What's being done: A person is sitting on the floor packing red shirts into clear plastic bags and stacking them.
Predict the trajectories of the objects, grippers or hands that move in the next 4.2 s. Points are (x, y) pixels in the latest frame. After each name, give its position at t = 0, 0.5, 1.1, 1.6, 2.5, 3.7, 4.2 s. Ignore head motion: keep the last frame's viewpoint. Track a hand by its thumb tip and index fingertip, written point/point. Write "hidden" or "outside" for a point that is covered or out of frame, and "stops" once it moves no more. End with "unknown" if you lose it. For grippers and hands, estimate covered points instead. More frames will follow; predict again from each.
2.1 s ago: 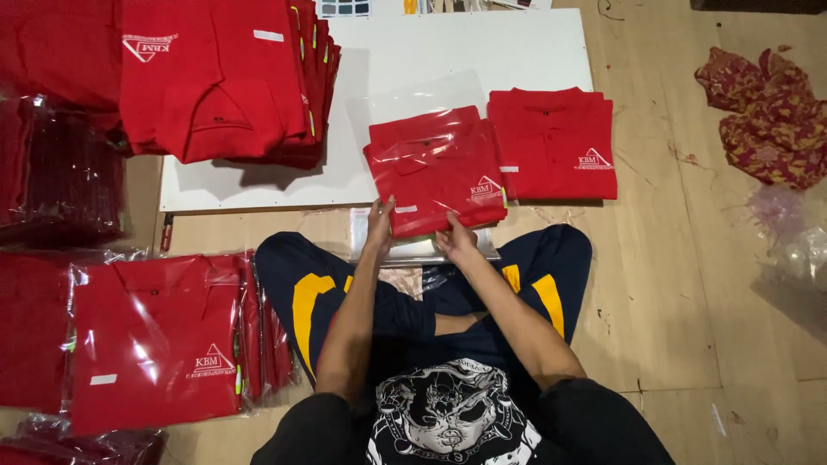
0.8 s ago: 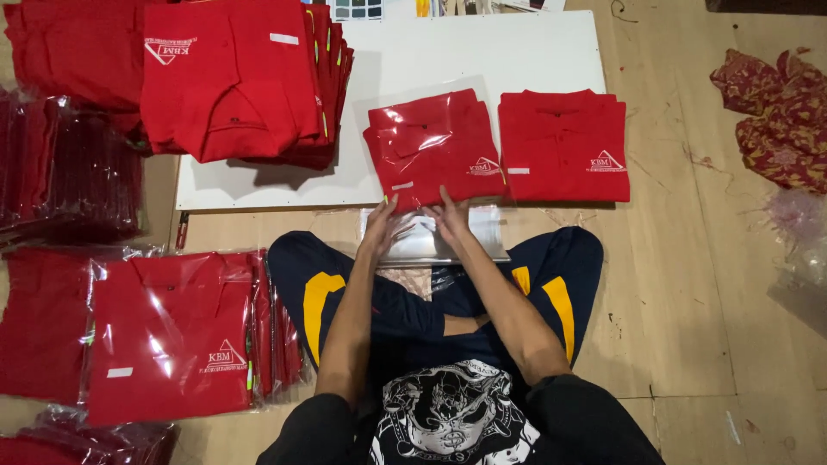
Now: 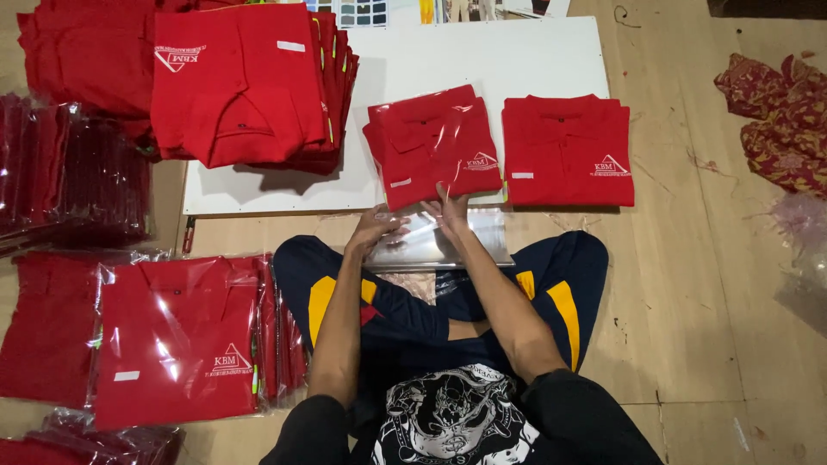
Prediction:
left hand: (405, 220)/(390, 204) (395, 202)/(390, 203) (393, 202)/(388, 205) (392, 200)/(389, 205) (406, 202)/(397, 185) (441, 197)/(446, 183) (440, 200)/(440, 189)
right hand: (437, 183)/(457, 181) (439, 195)/(444, 208) (429, 196)/(432, 206) (435, 195)/(434, 206) (481, 179)/(500, 175) (449, 193)/(448, 210) (466, 200)/(460, 207)

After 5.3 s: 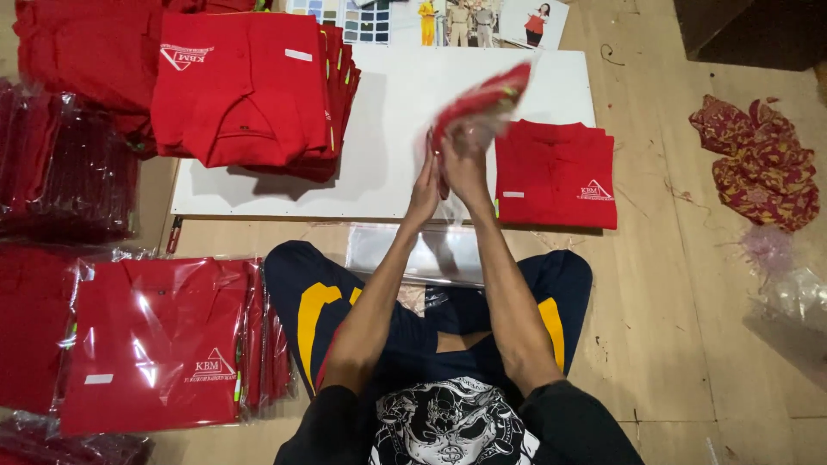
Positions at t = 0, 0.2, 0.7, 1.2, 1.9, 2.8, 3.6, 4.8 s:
red polo shirt in clear plastic bag: (473, 114) (443, 115) (431, 159) (428, 147) (435, 151) (438, 148) stops
left hand: (442, 156)/(440, 145) (430, 189)/(426, 175) (396, 228)/(394, 221) (390, 226)/(395, 223) (390, 227)/(384, 218) (374, 222)/(377, 215) (374, 214)/(377, 212) (371, 221)/(375, 214)
right hand: (441, 140)/(447, 129) (420, 169)/(408, 159) (436, 233)/(435, 200) (444, 230)/(447, 196) (439, 224)/(438, 211) (382, 230)/(377, 226) (379, 223)/(379, 223) (441, 225)/(439, 228)

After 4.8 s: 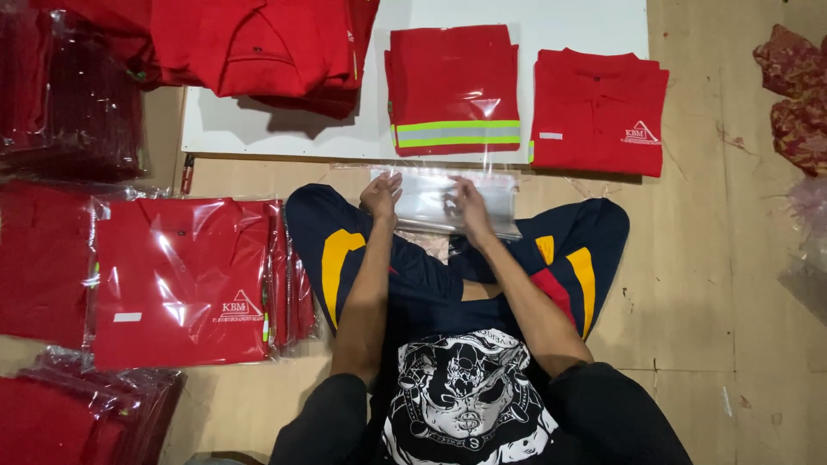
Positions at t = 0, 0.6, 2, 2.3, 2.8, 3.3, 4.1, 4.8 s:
left hand: (382, 179)/(386, 172) (370, 172)/(378, 167) (363, 177)/(362, 155) (371, 174)/(391, 139) (373, 168)/(383, 160) (374, 166)/(378, 161) (368, 171)/(374, 168) (375, 176)/(379, 168)
right hand: (458, 185)/(456, 188) (520, 177)/(517, 180) (538, 191)/(542, 180) (544, 173)/(555, 173) (515, 172)/(514, 157) (521, 172)/(513, 158) (521, 174)/(516, 163) (524, 166)/(518, 159)

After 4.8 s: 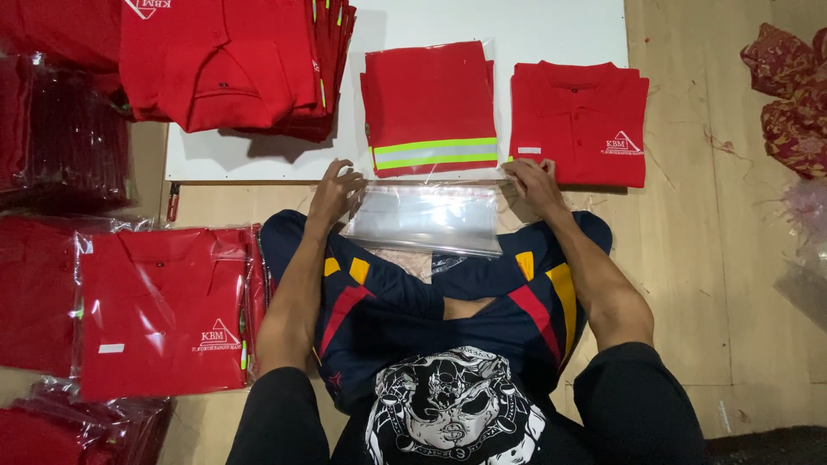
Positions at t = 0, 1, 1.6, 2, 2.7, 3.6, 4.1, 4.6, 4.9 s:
left hand: (362, 191)/(366, 184) (353, 187)/(360, 182) (356, 188)/(361, 186) (352, 184)/(352, 181) (356, 169)/(359, 168) (358, 164)/(359, 161) (367, 150)/(361, 155) (355, 147)/(360, 158) (359, 149)/(359, 157)
right hand: (511, 177)/(505, 170) (510, 166)/(507, 164) (509, 185)/(502, 175) (507, 167)/(507, 164) (508, 156)/(503, 152) (504, 150)/(503, 151) (500, 143)/(506, 141) stops

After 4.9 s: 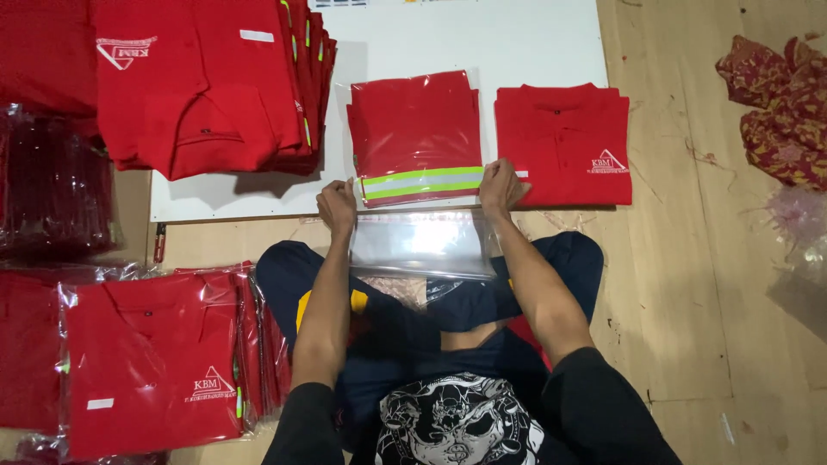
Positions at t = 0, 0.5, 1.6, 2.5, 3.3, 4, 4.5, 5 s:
red polo shirt in clear plastic bag: (416, 138) (413, 142) (409, 148) (406, 155) (421, 168) (406, 159) stops
left hand: (349, 181)/(350, 189) (351, 186)/(336, 191) (409, 221)/(403, 185) (392, 216)/(402, 189) (425, 238)/(409, 202) (383, 219)/(371, 213) (361, 217)/(361, 222) (393, 185)/(384, 162)
right hand: (490, 163)/(490, 169) (488, 166)/(489, 173) (409, 210)/(421, 177) (431, 222)/(424, 181) (434, 199)/(441, 207) (411, 224)/(397, 191) (422, 210)/(424, 186) (418, 187)/(431, 161)

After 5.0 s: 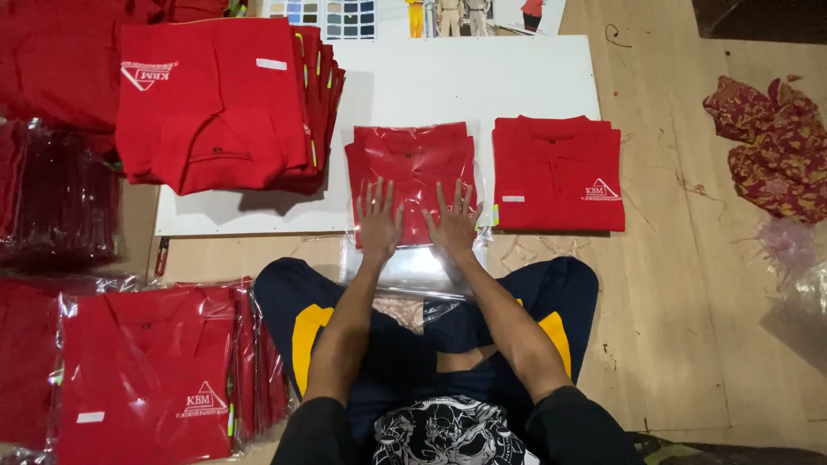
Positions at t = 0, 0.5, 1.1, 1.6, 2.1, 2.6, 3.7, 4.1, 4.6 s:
red polo shirt in clear plastic bag: (412, 183) (414, 185) (413, 199) (413, 199) (413, 201) (413, 200) (413, 206) (303, 295) (152, 374)
left hand: (400, 206)/(392, 184) (405, 204)/(397, 185) (415, 189)/(408, 168) (412, 188)/(406, 167) (414, 190)/(407, 167) (412, 189)/(405, 167) (375, 201)/(363, 196) (238, 288)/(222, 272) (162, 324)/(125, 323)
right hand: (424, 209)/(437, 184) (425, 210)/(441, 187) (422, 188)/(431, 164) (422, 187)/(431, 164) (421, 188)/(432, 164) (421, 188)/(430, 166) (458, 198)/(469, 195) (376, 261)/(381, 262) (243, 349)/(253, 340)

